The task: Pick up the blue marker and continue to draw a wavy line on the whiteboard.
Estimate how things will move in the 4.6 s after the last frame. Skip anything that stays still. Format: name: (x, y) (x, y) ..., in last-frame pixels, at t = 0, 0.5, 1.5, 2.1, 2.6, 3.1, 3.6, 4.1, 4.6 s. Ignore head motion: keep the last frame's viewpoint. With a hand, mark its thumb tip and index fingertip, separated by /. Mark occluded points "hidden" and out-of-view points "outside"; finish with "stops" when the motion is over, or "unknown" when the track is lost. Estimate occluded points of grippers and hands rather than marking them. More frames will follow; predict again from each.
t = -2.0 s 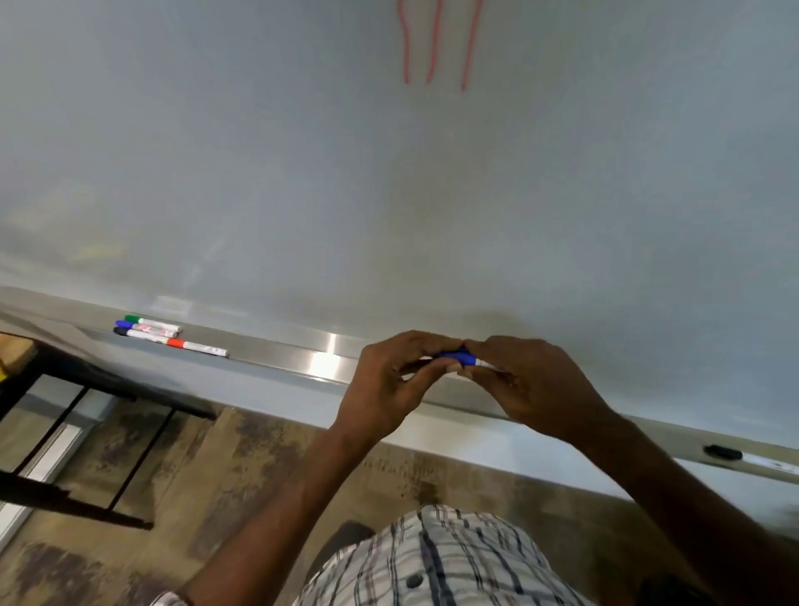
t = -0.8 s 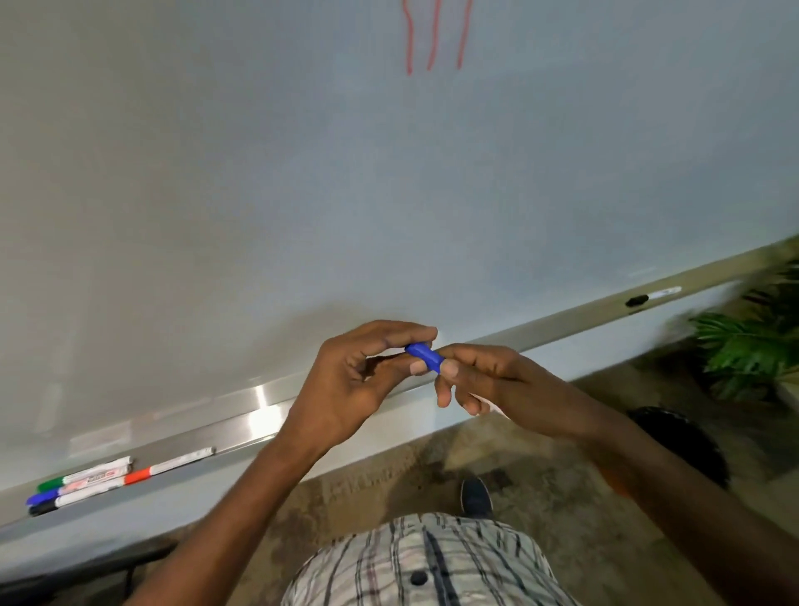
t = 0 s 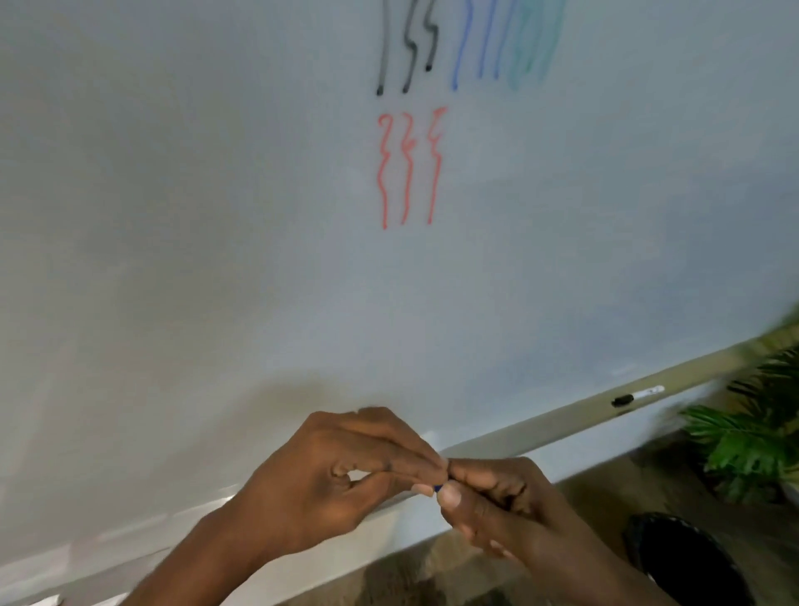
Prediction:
blue whiteboard marker with black label: (452, 497) (487, 406) (494, 304) (563, 206) (519, 183) (499, 273) (537, 168) (535, 205) (540, 220)
blue marker cap: (437, 489) (440, 395) (332, 204) (337, 134) (340, 86) stops
left hand: (423, 466)/(444, 462) (459, 401)/(450, 403) (366, 192)/(384, 176) (316, 82)/outside (327, 94)/outside stops
right hand: (442, 483)/(425, 509) (470, 413)/(457, 392) (482, 282)/(484, 228) (508, 150)/(522, 130) (468, 151)/(482, 138) (457, 240)/(466, 225) (478, 141)/(496, 130) (481, 175)/(493, 167) (488, 194)/(502, 182)

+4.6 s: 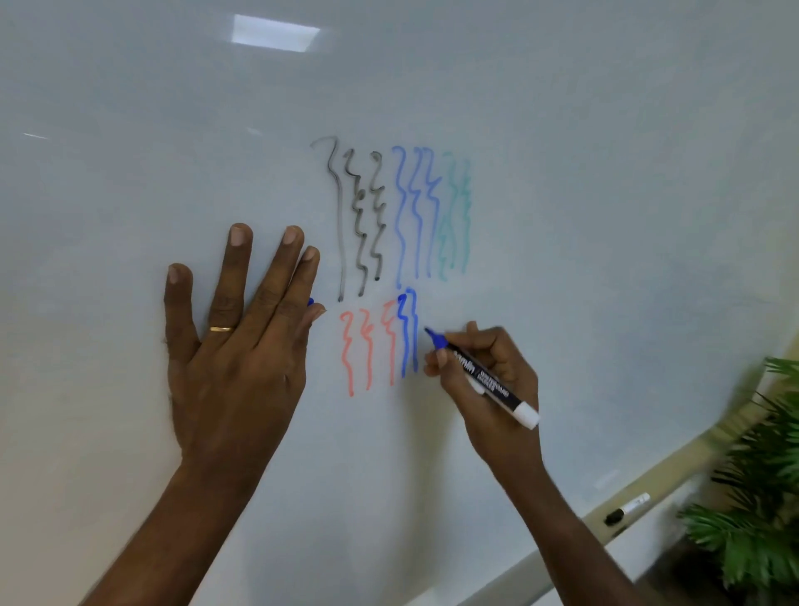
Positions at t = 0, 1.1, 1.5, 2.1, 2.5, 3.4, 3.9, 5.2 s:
blue whiteboard marker with black label: (483, 379) (486, 423) (450, 491) (401, 556) (391, 592) outside outside outside
blue marker cap: (311, 301) (255, 380) (315, 529) outside outside outside outside outside
left hand: (297, 307)/(285, 250) (267, 386)/(286, 356) (317, 559)/(310, 527) outside outside outside outside outside
right hand: (438, 359)/(447, 351) (470, 436)/(457, 427) (439, 520)/(436, 521) outside outside outside outside outside

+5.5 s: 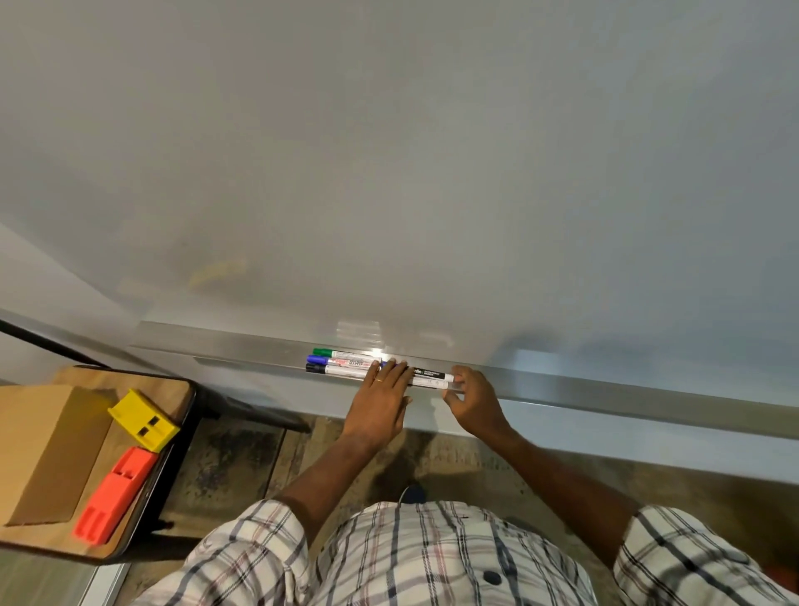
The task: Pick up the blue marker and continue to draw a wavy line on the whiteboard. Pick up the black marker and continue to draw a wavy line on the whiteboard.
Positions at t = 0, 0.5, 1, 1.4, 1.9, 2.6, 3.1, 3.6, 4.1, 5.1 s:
left hand: (411, 392)/(410, 360) (429, 401)/(423, 367) (514, 429)/(507, 389) (680, 517)/(664, 468) outside outside outside outside outside outside
right hand: (445, 396)/(454, 376) (467, 398)/(473, 380) (555, 443)/(560, 418) (741, 551)/(739, 510) outside outside outside outside outside outside

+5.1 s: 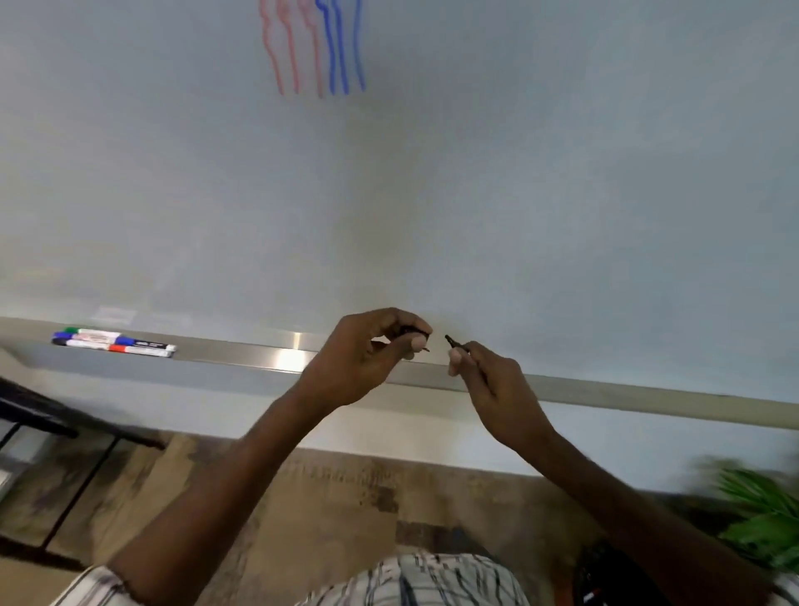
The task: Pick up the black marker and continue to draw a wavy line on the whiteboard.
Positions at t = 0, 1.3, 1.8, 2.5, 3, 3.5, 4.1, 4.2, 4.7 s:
black marker with white barrel: (464, 354) (403, 78) (397, 55) (403, 164) (414, 124) (432, 67) (402, 163) (389, 137) (263, 69)
black marker cap: (416, 339) outside outside outside outside outside outside outside (196, 35)
left hand: (416, 335)/(423, 329) outside outside outside outside outside outside outside (181, 49)/outside
right hand: (460, 349)/(454, 371) (360, 25)/(361, 5) (361, 13)/outside (381, 114)/(387, 110) (394, 75)/(398, 70) (396, 26)/(406, 32) (378, 126)/(376, 116) (351, 97)/(355, 89) (180, 42)/(208, 42)

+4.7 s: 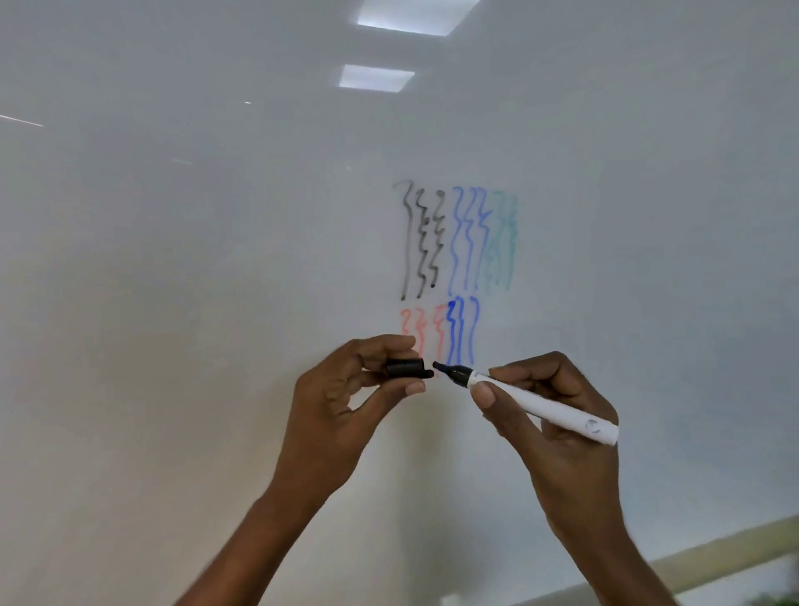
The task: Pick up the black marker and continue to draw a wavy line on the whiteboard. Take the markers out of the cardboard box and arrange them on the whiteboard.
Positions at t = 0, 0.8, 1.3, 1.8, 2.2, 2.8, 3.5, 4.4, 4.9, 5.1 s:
black marker with white barrel: (531, 404) (516, 473) (491, 491) (546, 543) outside outside outside hidden hidden hidden
black marker cap: (407, 369) (433, 459) (429, 478) (498, 531) outside outside outside hidden hidden hidden
left hand: (415, 387)/(411, 354) (433, 469)/(439, 449) (447, 491)/(452, 469) (500, 539)/(504, 520) outside outside outside outside outside outside
right hand: (478, 400)/(494, 394) (494, 496)/(472, 466) (476, 499)/(468, 482) (610, 570)/(598, 547) outside outside outside outside outside outside

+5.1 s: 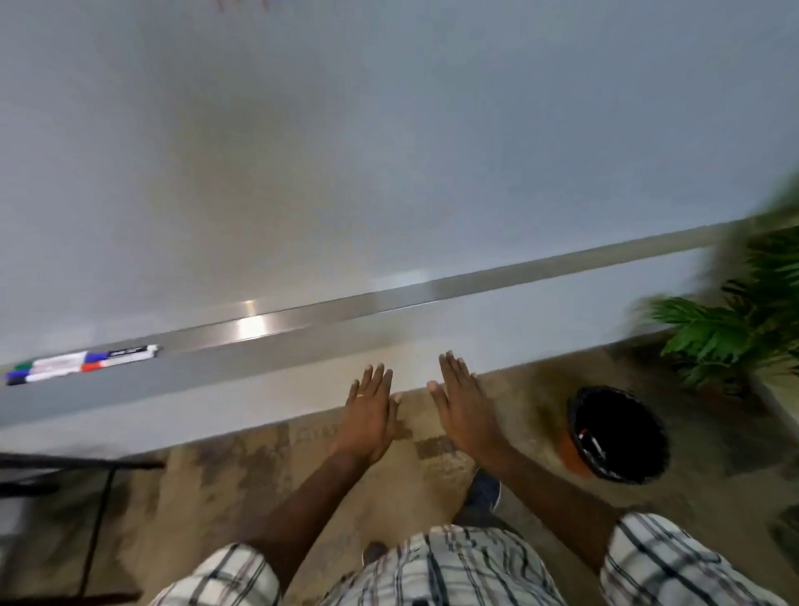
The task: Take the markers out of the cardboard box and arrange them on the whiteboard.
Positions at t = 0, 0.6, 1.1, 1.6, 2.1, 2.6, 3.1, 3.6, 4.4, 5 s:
left hand: (395, 393)/(387, 367) (169, 456)/(145, 441) outside outside outside outside outside outside outside outside
right hand: (429, 384)/(440, 356) (212, 421)/(213, 383) (44, 444)/(28, 415) outside outside outside outside outside outside outside

